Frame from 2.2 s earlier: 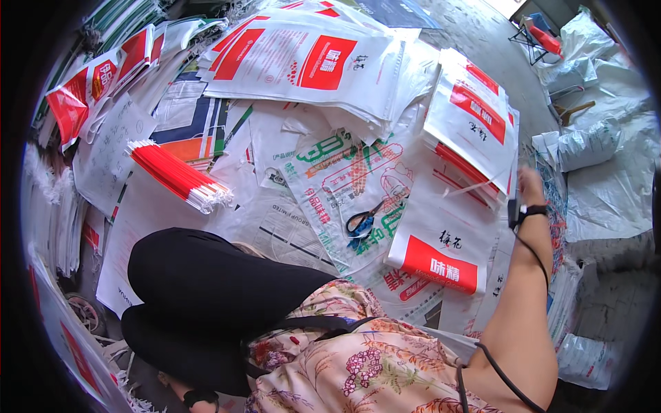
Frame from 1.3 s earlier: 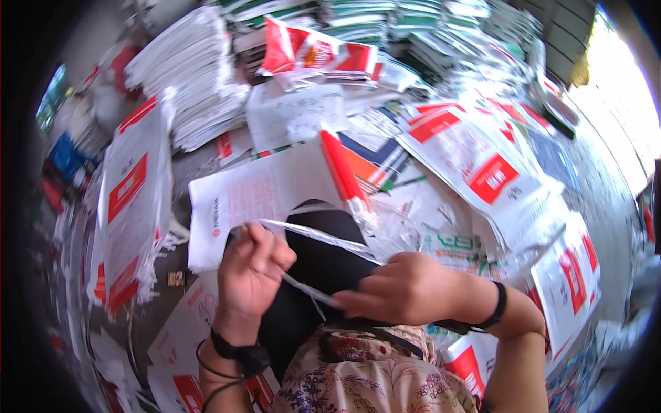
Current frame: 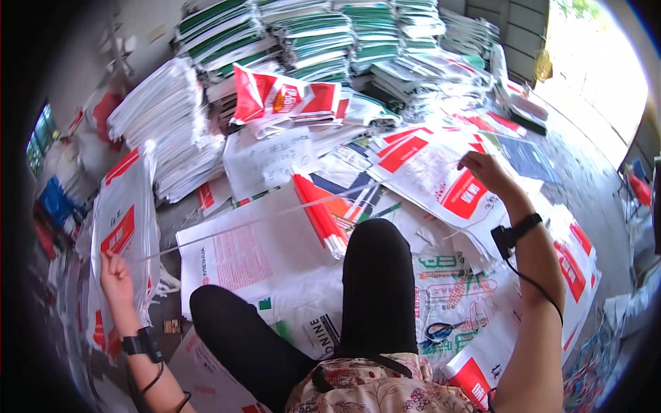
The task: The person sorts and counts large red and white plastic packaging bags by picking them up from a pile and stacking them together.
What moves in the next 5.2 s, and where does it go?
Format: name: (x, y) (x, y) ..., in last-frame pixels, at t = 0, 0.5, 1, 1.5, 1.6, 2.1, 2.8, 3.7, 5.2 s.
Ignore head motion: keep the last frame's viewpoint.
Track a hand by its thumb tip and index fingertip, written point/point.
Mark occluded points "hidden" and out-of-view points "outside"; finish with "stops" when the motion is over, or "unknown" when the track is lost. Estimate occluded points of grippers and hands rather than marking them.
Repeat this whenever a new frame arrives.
white plastic tying strap: (294, 209) (298, 190) (310, 221) (349, 203) (359, 203) (369, 216) (332, 255) (396, 148) hidden
stack of red and white MEIHUA bags: (271, 240) (271, 240) (271, 240) (271, 240) (271, 240) (271, 240) (267, 256) (269, 267) (263, 268)
left hand: (102, 249)/(108, 249) (85, 197)/(94, 196) (256, 146)/(273, 156) (308, 160)/(310, 161) (303, 183)/(305, 184) (287, 241)/(287, 242) (250, 232)/(250, 231) (256, 256)/(255, 245) (263, 248)/(251, 248)
right hand: (465, 162)/(462, 167) (469, 178)/(466, 184) (462, 197)/(461, 191) (326, 160)/(325, 167) (359, 175)/(358, 178) (349, 223)/(348, 229) (271, 246)/(272, 249) (388, 182)/(389, 183) (288, 215)/(286, 219)

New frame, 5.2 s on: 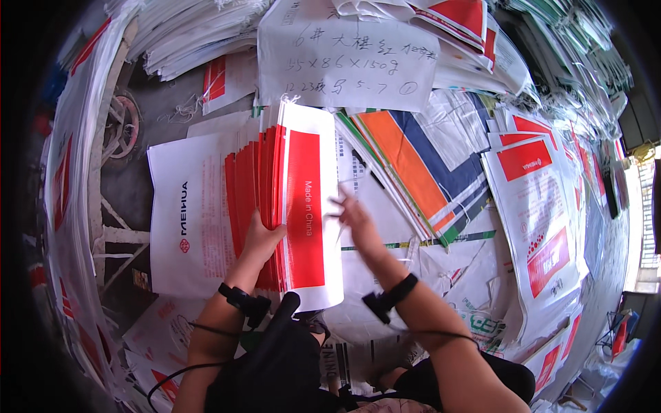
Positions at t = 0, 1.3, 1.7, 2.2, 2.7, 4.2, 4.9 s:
stack of red and white MEIHUA bags: (271, 204) (272, 209) (271, 209) (284, 207) (290, 209) stops
left hand: (281, 226)/(261, 207) (286, 224)/(267, 205) (286, 223)/(268, 204) (315, 223)/(295, 206) (327, 225)/(311, 207) stops
right hand: (346, 197)/(335, 188) (409, 283)/(415, 282) (375, 319)/(387, 315) (321, 252)/(338, 223) (339, 248)/(348, 223) (338, 248)/(344, 227) (347, 245)/(350, 218)

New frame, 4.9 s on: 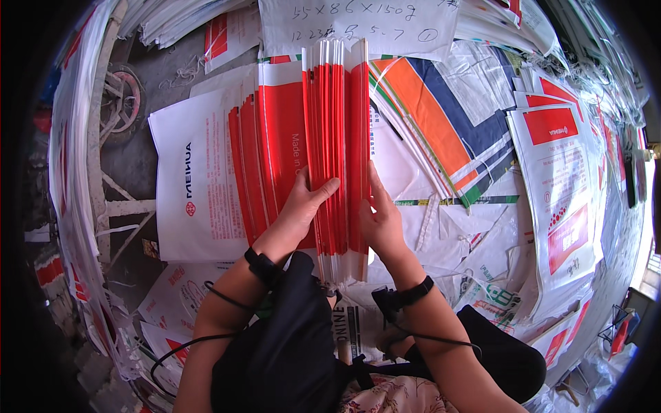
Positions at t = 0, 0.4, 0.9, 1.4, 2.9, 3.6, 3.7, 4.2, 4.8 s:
right hand: (359, 201)/(363, 172) (348, 204)/(353, 178) (350, 204)/(353, 180) (355, 202)/(356, 174) (393, 197)/(396, 182) (338, 211)/(356, 182) (338, 210)/(356, 181) (365, 203)/(365, 173) (351, 206)/(355, 183)

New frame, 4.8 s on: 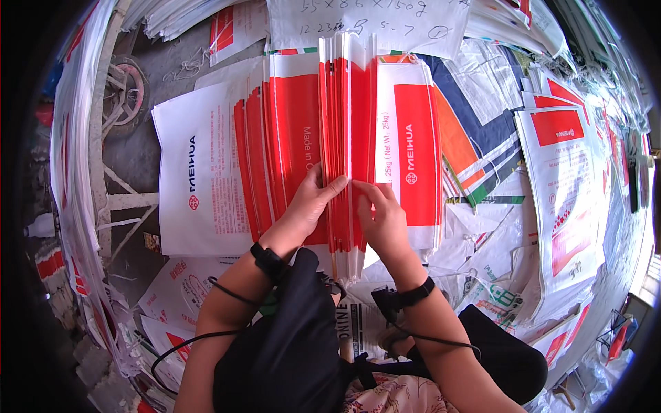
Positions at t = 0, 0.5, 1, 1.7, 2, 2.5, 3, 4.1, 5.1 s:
right hand: (358, 203)/(363, 180) (366, 200)/(368, 176) (362, 203)/(369, 175) (359, 207)/(362, 178) (351, 208)/(363, 176) (370, 202)/(375, 171) (361, 206)/(367, 176) (357, 204)/(367, 174) (366, 204)/(373, 173)

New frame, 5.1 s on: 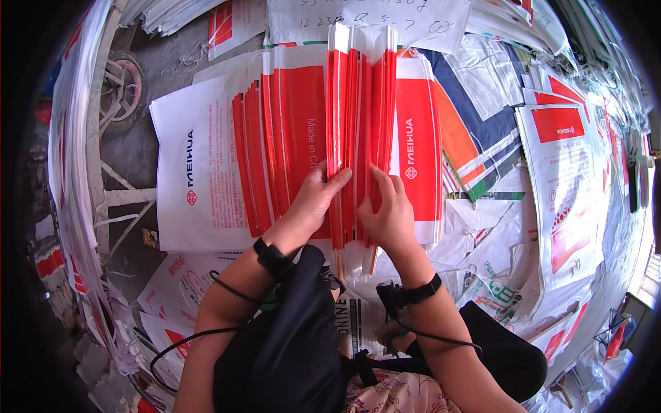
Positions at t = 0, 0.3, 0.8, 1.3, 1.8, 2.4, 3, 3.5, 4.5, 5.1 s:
right hand: (365, 198)/(373, 166) (361, 199)/(368, 166) (368, 199)/(371, 168) (375, 199)/(374, 168) (378, 200)/(377, 165) (402, 193)/(409, 165) (358, 206)/(367, 176) (369, 201)/(369, 180) stops

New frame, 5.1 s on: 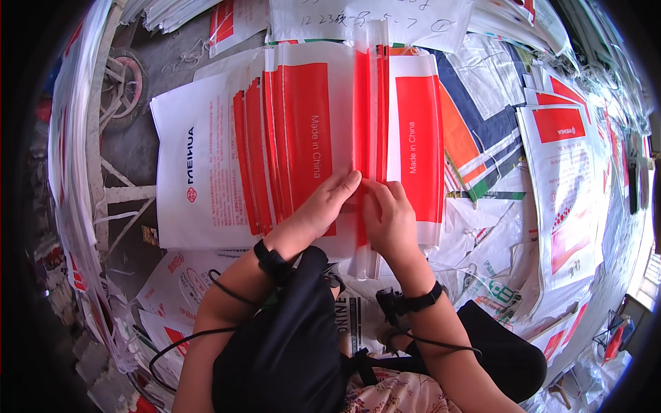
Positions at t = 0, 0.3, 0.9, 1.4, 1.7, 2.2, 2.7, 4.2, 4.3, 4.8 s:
stack of red and white MEIHUA bags: (322, 151) (322, 150) (312, 153) (306, 153) (307, 156) (312, 154) stops
left hand: (353, 171)/(364, 162) (360, 170)/(373, 160) (319, 164)/(324, 152) (287, 169)/(273, 144) (297, 172)/(275, 149) (312, 170)/(300, 156) (338, 170)/(347, 169) (344, 177)/(347, 174) (340, 174)/(346, 174) (337, 170)/(350, 175)
right hand: (371, 199)/(372, 181) (384, 193)/(389, 186) (430, 190)/(445, 169) (427, 174)/(435, 149) (426, 160)/(433, 134) (349, 204)/(358, 178) (344, 210)/(359, 184) (361, 202)/(362, 184) (366, 199)/(367, 179) (358, 204)/(360, 186)

